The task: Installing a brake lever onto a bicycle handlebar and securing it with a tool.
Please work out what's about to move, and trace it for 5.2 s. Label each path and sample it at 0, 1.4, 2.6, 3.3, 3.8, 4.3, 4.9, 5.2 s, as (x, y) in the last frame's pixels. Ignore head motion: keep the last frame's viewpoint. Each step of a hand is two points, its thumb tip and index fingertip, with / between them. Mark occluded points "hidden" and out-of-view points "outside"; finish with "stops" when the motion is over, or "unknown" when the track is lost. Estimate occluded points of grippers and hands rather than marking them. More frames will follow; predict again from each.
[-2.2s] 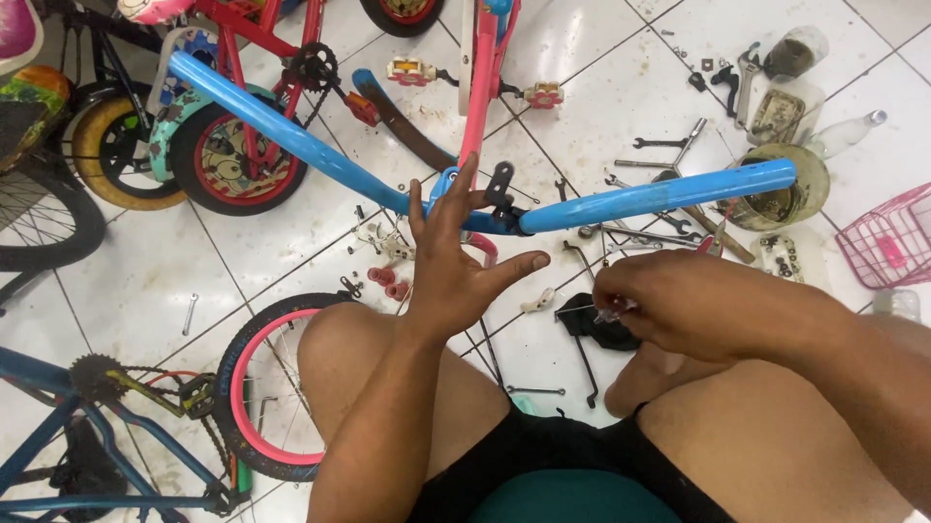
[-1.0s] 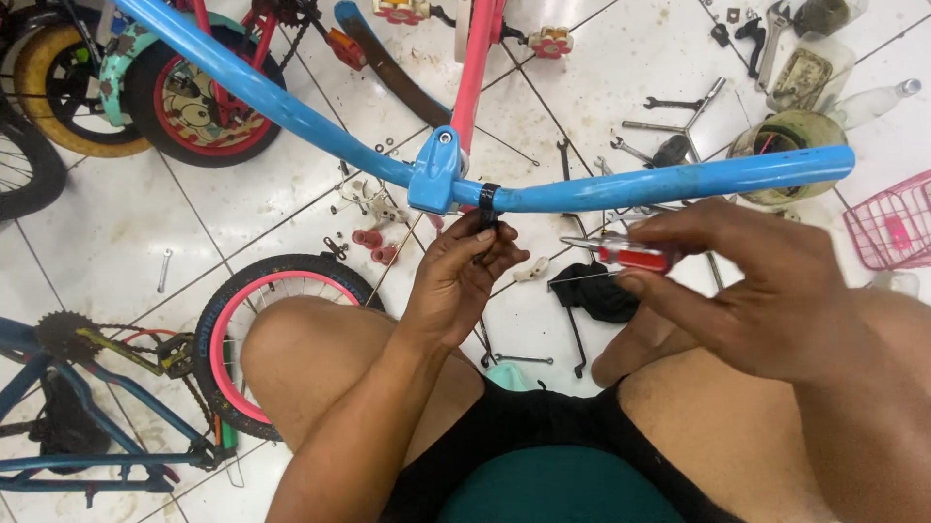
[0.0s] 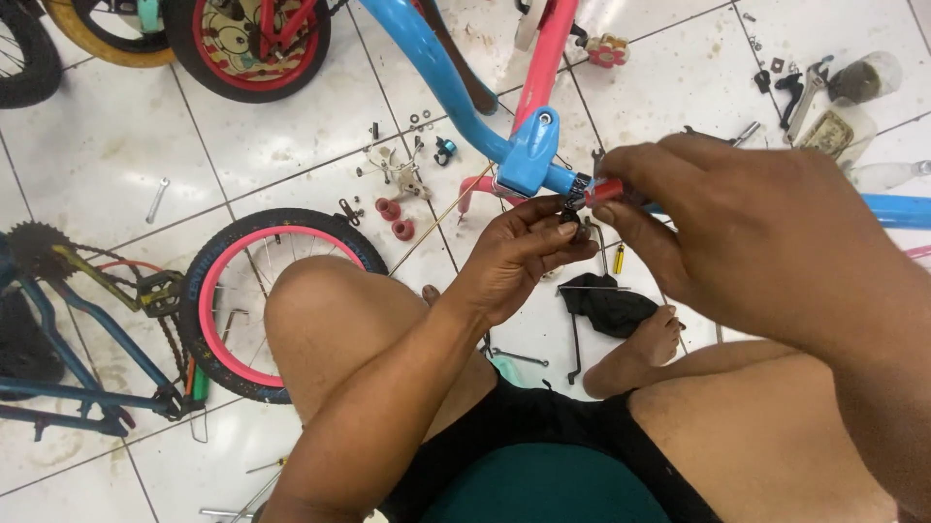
stubby red-handled screwdriver: (601, 193) (577, 200) hidden hidden hidden (582, 175) (583, 194) (586, 193)
left hand: (563, 233)/(576, 205) (571, 232)/(584, 206) (567, 230)/(576, 212) (553, 222)/(574, 215) stops
right hand: (614, 213)/(621, 176) (587, 210)/(596, 190) (583, 180)/(605, 176) (582, 189)/(611, 175) (566, 185)/(603, 170) (560, 193)/(605, 170) (582, 210)/(595, 178) (571, 208)/(583, 168)

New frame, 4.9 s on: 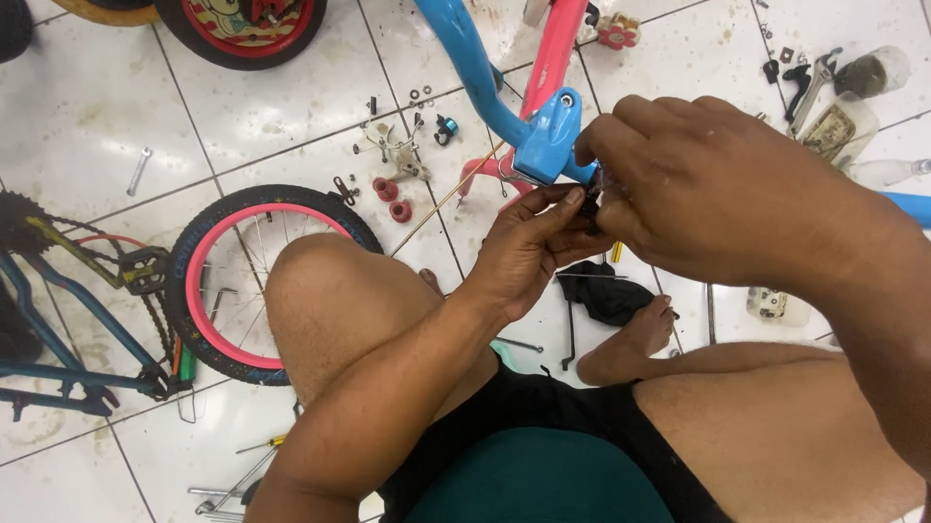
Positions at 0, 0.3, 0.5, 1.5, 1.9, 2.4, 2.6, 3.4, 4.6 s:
black plastic clamp bracket: (591, 208) (587, 206) (583, 204) hidden hidden (579, 198) (610, 220) (598, 218) (602, 222)
stubby red-handled screwdriver: (601, 179) (605, 179) hidden hidden hidden (820, 72) (819, 115) (801, 133) (846, 133)
blue handlebar of pink bicycle: (545, 145) (545, 145) (545, 145) (545, 145) (545, 145) (542, 144) (552, 139) (608, 145) (665, 165)
left hand: (570, 204)/(586, 197) (569, 202)/(593, 197) (561, 188)/(592, 204) (569, 201)/(601, 209) (567, 194)/(594, 205) (565, 193)/(584, 200) (591, 202)/(622, 205) (596, 163)/(627, 196) (581, 224)/(626, 214)
right hand: (600, 196)/(614, 163) (589, 193)/(603, 152) (578, 178)/(606, 155) (567, 184)/(615, 146) (572, 177)/(602, 140) (861, 68)/(844, 73) (875, 99)/(856, 101) (843, 119)/(853, 123) (784, 163)/(865, 58)

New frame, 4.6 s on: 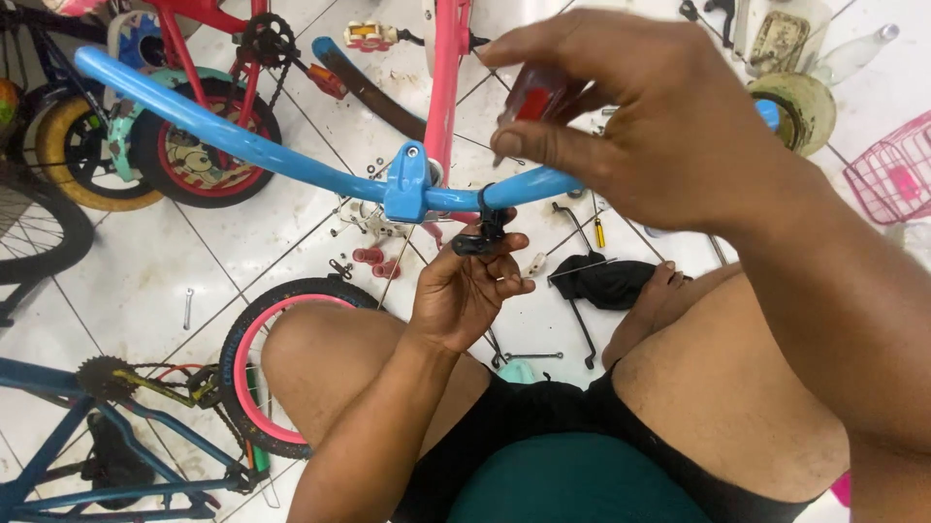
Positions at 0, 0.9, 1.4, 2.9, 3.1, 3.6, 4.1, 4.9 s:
black plastic clamp bracket: (487, 228) (511, 236) (498, 214) (497, 248) (494, 245) (477, 247) stops
stubby red-handled screwdriver: (529, 108) (434, 190) (438, 226) (442, 219) (436, 219) (413, 220) (409, 225) hidden
blue handlebar of pink bicycle: (407, 192) (384, 199) (402, 214) stops
left hand: (466, 238)/(508, 212) (493, 245)/(520, 222) (482, 249)/(512, 241) (477, 241)/(496, 232) (477, 242)/(498, 235) (461, 241)/(483, 242) (454, 243)/(479, 238) (453, 245)/(480, 240)
right hand: (509, 146)/(493, 57) (453, 206)/(425, 189) (443, 248)/(415, 231) (431, 243)/(423, 228) (433, 241)/(422, 228) (417, 239)/(416, 235) (418, 247)/(417, 235) (416, 235)/(409, 211)

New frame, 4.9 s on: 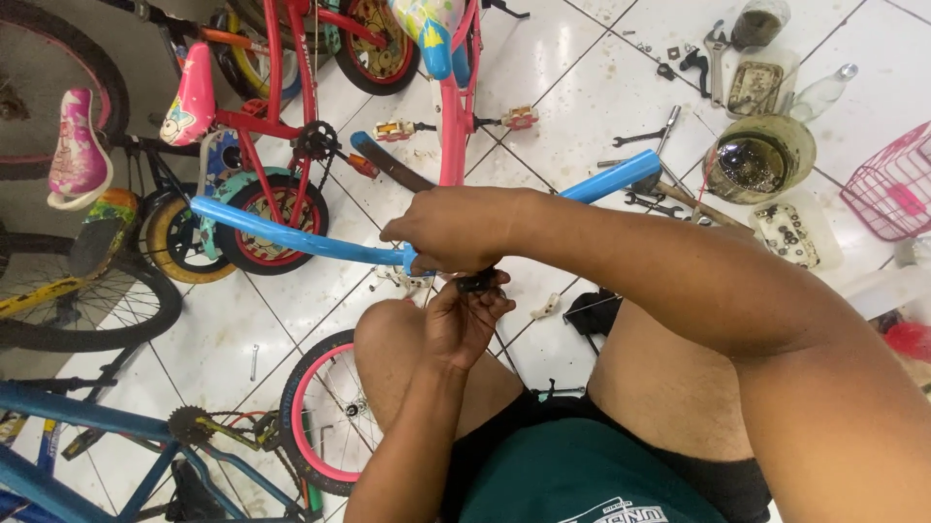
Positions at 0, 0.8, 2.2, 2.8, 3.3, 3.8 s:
black plastic clamp bracket: (479, 280) (480, 279) (489, 278) (481, 274) (539, 236) (647, 184)
stubby red-handled screwdriver: hidden hidden hidden (529, 179) (543, 142) hidden
left hand: (462, 281)/(484, 275) (460, 277)/(487, 269) (470, 274)/(486, 270) (460, 259)/(492, 251) (519, 226)/(538, 191) (644, 177)/(656, 177)
right hand: (420, 269)/(416, 251) (426, 265)/(413, 271) (429, 266)/(419, 267) (517, 246)/(511, 195) (521, 175)/(512, 164) (583, 119)/(580, 122)

